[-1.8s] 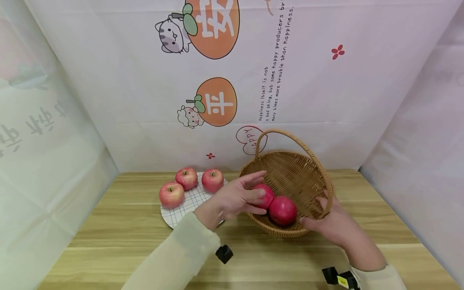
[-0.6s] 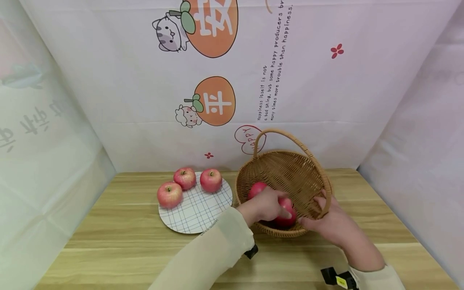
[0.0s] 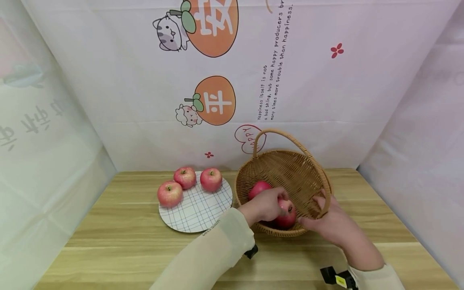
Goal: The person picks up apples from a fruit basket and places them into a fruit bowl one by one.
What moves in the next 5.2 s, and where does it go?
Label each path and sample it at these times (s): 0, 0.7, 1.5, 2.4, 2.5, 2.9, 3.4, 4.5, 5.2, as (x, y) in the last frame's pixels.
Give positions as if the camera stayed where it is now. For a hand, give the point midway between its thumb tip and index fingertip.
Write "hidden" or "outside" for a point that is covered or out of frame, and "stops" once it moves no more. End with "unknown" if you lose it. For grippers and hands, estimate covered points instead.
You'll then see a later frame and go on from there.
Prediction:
red apple: (284, 213) (284, 213) (285, 206) (279, 201) (279, 200) (260, 197) (204, 213) (195, 206) (192, 203)
left hand: (293, 208) (293, 211) (293, 202) (285, 193) (284, 191) (263, 187) (206, 205) (199, 199) (194, 196)

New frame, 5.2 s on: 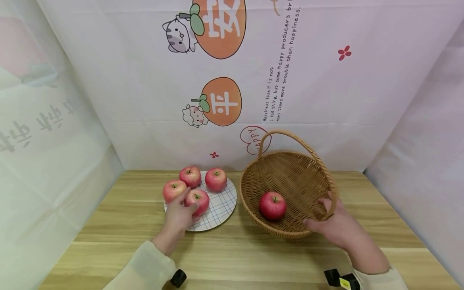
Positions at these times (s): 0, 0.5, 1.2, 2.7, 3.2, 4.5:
red apple: (273, 205) (273, 205) (273, 205) (273, 207) (275, 212) (280, 215)
left hand: (199, 196) (195, 195) (230, 181) (283, 190) (284, 203) (289, 207)

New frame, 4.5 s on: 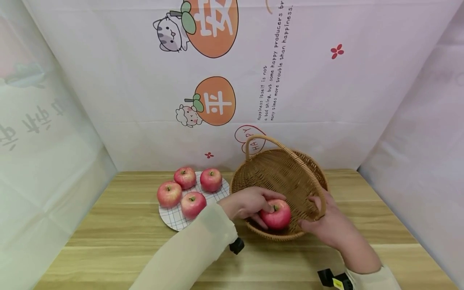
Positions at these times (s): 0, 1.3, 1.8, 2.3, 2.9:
red apple: (276, 214) (206, 187) (219, 191) (213, 195) (217, 199)
left hand: (284, 206) (214, 179) (226, 183) (220, 186) (225, 191)

